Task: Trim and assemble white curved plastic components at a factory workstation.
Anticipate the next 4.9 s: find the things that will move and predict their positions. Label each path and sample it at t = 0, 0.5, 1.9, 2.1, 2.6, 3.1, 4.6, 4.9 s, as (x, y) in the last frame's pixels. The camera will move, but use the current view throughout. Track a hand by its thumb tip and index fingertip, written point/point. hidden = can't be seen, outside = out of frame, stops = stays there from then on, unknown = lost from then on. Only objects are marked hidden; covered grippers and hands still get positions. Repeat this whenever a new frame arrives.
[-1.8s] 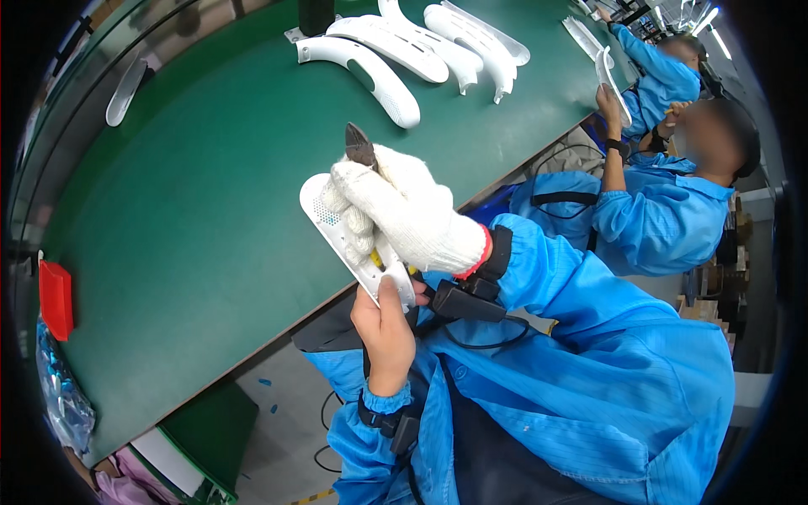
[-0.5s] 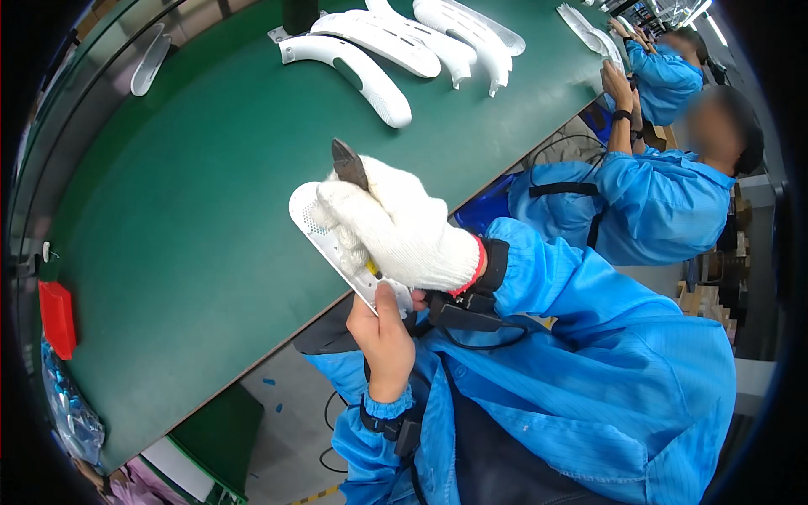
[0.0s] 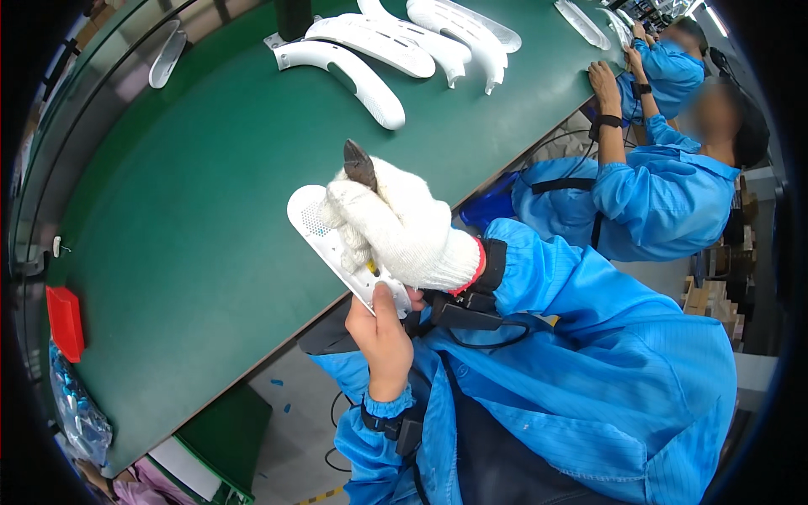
yellow-handled cutters: (371, 202) (374, 204) (359, 155) (359, 162) (351, 159) (352, 156) (379, 159) (390, 146)
white curved plastic shell: (347, 252) (351, 257) outside stops
white curved plastic shell: (167, 57) (167, 57) (167, 57) (235, 9) (135, 117) (197, 239) (360, 308) (355, 299)
left hand: (378, 283)/(397, 276) (376, 290)/(383, 280) (212, 59)/(217, 37) (221, 54)/(218, 36) (102, 61)/(105, 61) (180, 167)/(179, 158) (326, 346)/(387, 303) (322, 317)/(390, 286)
right hand: (342, 191)/(338, 195) (340, 192)/(332, 191) (339, 155)/(336, 172) (332, 161)/(332, 176) (330, 156)/(327, 177) (325, 156)/(325, 175) (369, 137)/(343, 168) (361, 131)/(330, 158)

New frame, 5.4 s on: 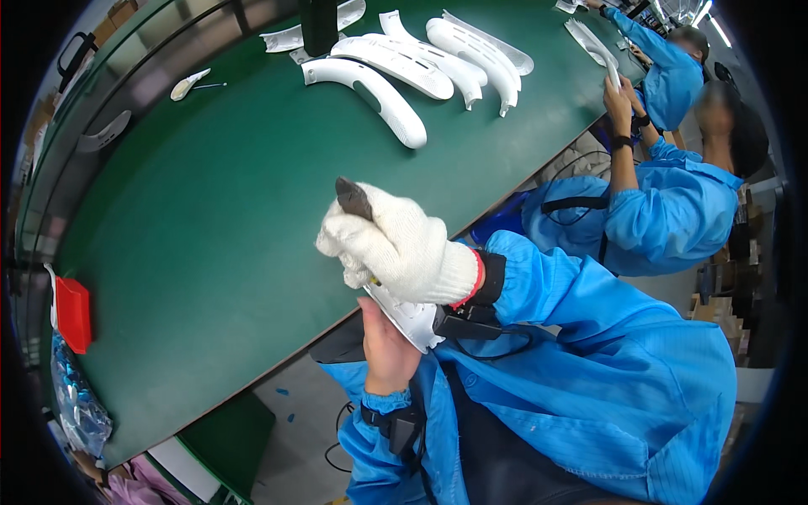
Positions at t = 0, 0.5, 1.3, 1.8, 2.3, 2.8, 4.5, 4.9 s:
yellow-handled cutters: (369, 230) (362, 212) (353, 213) (352, 207) (366, 202) (374, 193) (388, 192) (389, 203)
white curved plastic shell: (393, 300) (393, 293) (397, 296) (395, 295) (393, 289) (396, 283) (381, 250) (376, 249)
left hand: (360, 297)/(393, 264) (363, 293)/(398, 260) (364, 291)/(401, 260) (368, 294)/(404, 259) (367, 295)/(404, 258) (371, 293)/(405, 255) (412, 284)/(427, 274) (411, 283)/(423, 276)
right hand: (336, 218)/(332, 226) (330, 196)/(330, 218) (318, 203)/(329, 224) (315, 199)/(330, 223) (341, 195)/(343, 220) (341, 182)/(346, 203) (363, 169)/(353, 198) (355, 180)/(357, 218)

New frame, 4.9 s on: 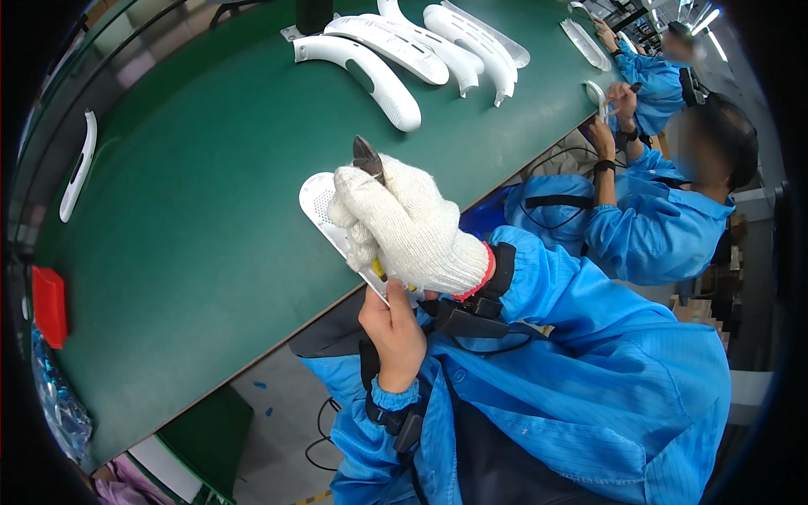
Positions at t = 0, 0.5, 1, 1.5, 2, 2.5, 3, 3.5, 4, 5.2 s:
yellow-handled cutters: (377, 198) (372, 194) (370, 193) (373, 197) (376, 192) (373, 187) (378, 201) (435, 163) (432, 160) (408, 164)
white curved plastic shell: (357, 241) (356, 242) (357, 244) (354, 242) (359, 246) (362, 240) (359, 246) (410, 229) (405, 193) (179, 19)
left hand: (393, 278)/(404, 270) (394, 282)/(405, 271) (390, 279)/(401, 261) (389, 282)/(402, 275) (384, 279)/(404, 273) (387, 274)/(405, 269) (384, 280)/(400, 274) (341, 315)/(343, 254) (302, 285)/(309, 240) (186, 60)/(184, 35)
right hand: (343, 172)/(342, 212) (337, 171)/(340, 205) (338, 165)/(337, 197) (341, 173)/(339, 204) (342, 167)/(345, 200) (340, 166)/(342, 193) (349, 170)/(344, 198) (443, 113)/(376, 153) (406, 145)/(374, 140) (386, 152)/(361, 160)

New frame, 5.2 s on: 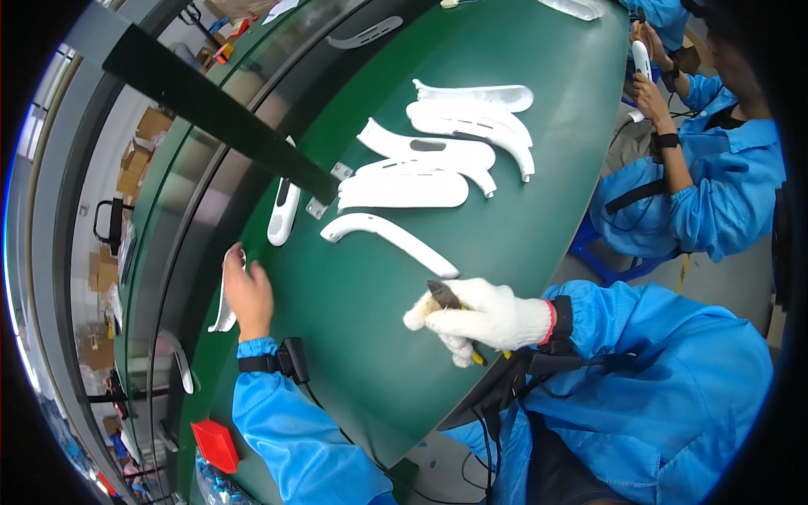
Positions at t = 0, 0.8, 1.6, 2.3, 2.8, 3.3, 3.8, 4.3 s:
yellow-handled cutters: (460, 316) (462, 318) (478, 315) (453, 337) (460, 341) (458, 346) (445, 365) (436, 383)
white curved plastic shell: (229, 293) (246, 287) stops
white curved plastic shell: (285, 196) (258, 264) (307, 393) (393, 428) (460, 402) (466, 402) (470, 393) (482, 393)
left hand: (252, 264)/(237, 246) (264, 306)/(250, 300) (325, 385)/(310, 354) (410, 428)/(382, 420) (476, 415)/(444, 407) (473, 417)/(473, 393) (442, 399)/(490, 364) (448, 395)/(480, 356)
right hand: (436, 321)/(423, 326) (432, 323)/(421, 324) (462, 314)/(451, 326) (437, 352)/(438, 353) (445, 346)/(433, 346) (441, 345)/(434, 351) (428, 375)/(415, 367) (406, 388)/(413, 381)

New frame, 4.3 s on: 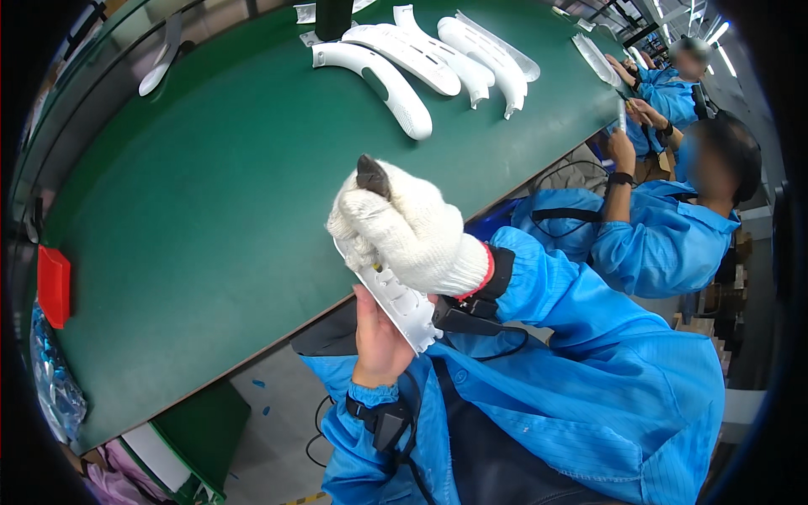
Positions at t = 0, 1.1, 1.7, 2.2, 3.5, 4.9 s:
yellow-handled cutters: (383, 212) (362, 201) (308, 250) (336, 224) (375, 193) (387, 194)
white curved plastic shell: (390, 294) (387, 291) (365, 323) (360, 310) (358, 263) (365, 243)
left hand: (345, 286)/(395, 254) (346, 287)/(411, 268) (329, 313)/(359, 274) (322, 316)/(381, 283) (384, 301)/(404, 296) (399, 281)/(414, 274)
right hand: (348, 196)/(345, 209) (324, 185)/(327, 212) (263, 243)/(280, 253) (291, 208)/(306, 233) (353, 164)/(332, 187) (359, 162)/(351, 188)

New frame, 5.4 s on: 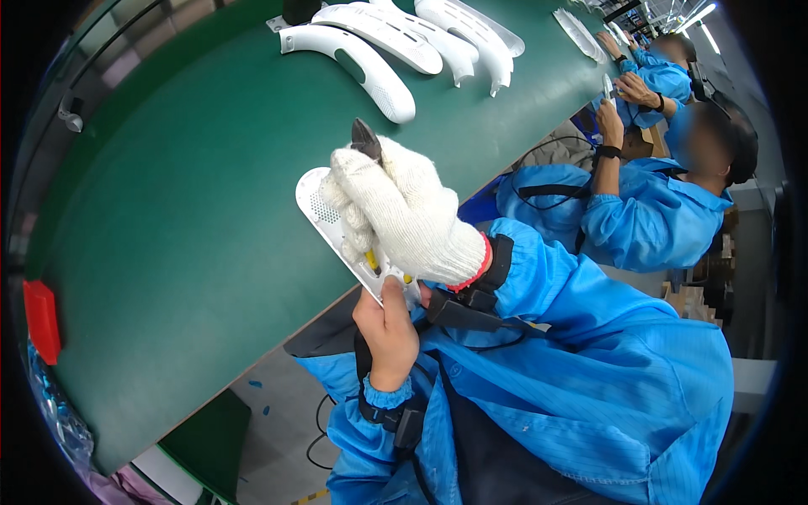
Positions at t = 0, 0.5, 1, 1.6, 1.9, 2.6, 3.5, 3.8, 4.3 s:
yellow-handled cutters: (376, 184) (389, 196) (401, 190) (373, 186) (373, 188) (392, 172) (439, 123) (429, 144) (408, 152)
white curved plastic shell: (353, 237) (350, 239) (348, 240) (352, 241) (351, 244) (352, 241) (337, 260) (224, 208) (150, 88)
left hand: (388, 276)/(409, 272) (389, 280)/(406, 276) (385, 280)/(407, 275) (383, 281)/(404, 279) (383, 282)/(403, 280) (385, 280)/(402, 274) (365, 300)/(366, 283) (232, 271)/(229, 253) (109, 124)/(110, 112)
right hand: (345, 153)/(339, 181) (363, 174)/(354, 194) (379, 160)/(361, 194) (339, 161)/(341, 198) (336, 163)/(340, 200) (362, 153)/(348, 183) (423, 93)/(399, 117) (412, 116)/(401, 140) (393, 129)/(375, 140)

